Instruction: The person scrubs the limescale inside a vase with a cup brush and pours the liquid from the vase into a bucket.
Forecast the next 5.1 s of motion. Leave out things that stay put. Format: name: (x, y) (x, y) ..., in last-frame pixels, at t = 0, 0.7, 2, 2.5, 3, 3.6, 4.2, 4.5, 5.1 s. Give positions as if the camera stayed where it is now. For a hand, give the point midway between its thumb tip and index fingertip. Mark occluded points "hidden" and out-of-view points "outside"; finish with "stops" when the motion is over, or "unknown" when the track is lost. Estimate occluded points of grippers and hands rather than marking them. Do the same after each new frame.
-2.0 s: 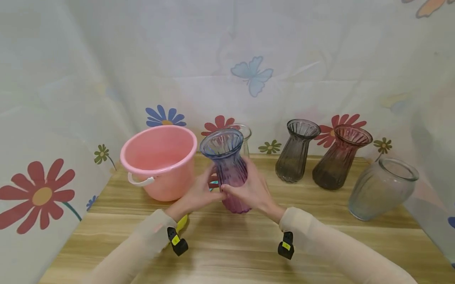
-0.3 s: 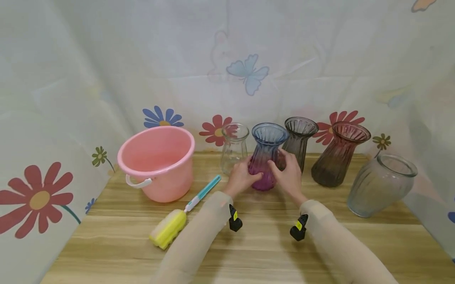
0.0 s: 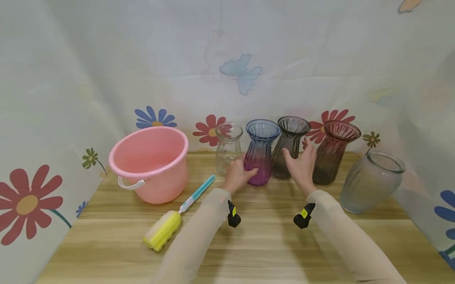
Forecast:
smoky gray ribbed glass vase: (288, 148) (290, 149) (257, 189) (239, 194) stops
yellow sponge cup brush with teal handle: (180, 212) (180, 212) (180, 212) (180, 212) (180, 212) (195, 195) (177, 213) (173, 215) (169, 174)
left hand: (256, 161) (253, 162) (256, 186) (240, 191) (219, 184) (210, 181) (222, 177) (221, 169) (193, 117)
right hand: (295, 144) (294, 142) (259, 183) (243, 188) (244, 193) stops

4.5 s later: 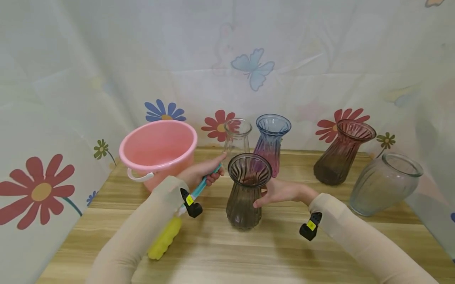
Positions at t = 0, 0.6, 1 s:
yellow sponge cup brush with teal handle: (184, 209) (188, 165) (182, 128)
left hand: (229, 165) (204, 112) (152, 54)

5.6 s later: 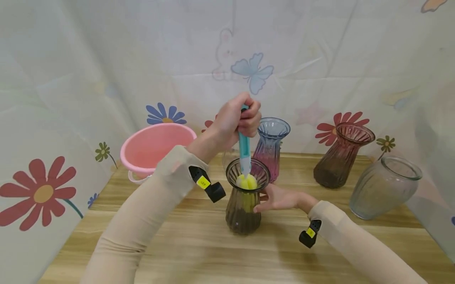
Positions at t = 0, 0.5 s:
yellow sponge cup brush with teal handle: (245, 164) (244, 149)
left hand: (250, 112) (247, 91)

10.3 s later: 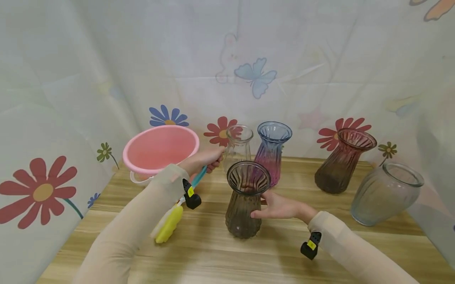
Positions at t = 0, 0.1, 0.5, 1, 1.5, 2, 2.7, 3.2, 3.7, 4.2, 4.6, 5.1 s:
smoky gray ribbed glass vase: hidden (246, 201) (245, 200) (245, 201) (245, 201) (245, 201) (245, 201) (242, 196) (229, 168) (220, 148) (216, 138) (215, 134)
yellow sponge cup brush with teal handle: hidden (184, 200) (199, 186) (188, 208) (186, 208) stops

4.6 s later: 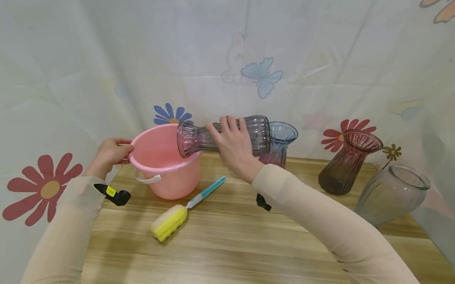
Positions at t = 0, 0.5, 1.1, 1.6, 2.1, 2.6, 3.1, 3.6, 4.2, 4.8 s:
smoky gray ribbed glass vase: (223, 137) (222, 133) (224, 142) (222, 157) (232, 176) (240, 189) (261, 191) (292, 187) (311, 168) (306, 155)
left hand: (140, 144) (140, 145) (140, 144) (153, 135) (218, 170) (239, 189) (258, 190) (284, 189) (273, 204) (266, 205)
right hand: (220, 134) (220, 131) (219, 141) (225, 155) (235, 171) (243, 183) (264, 187) (295, 182) (316, 165) (311, 151)

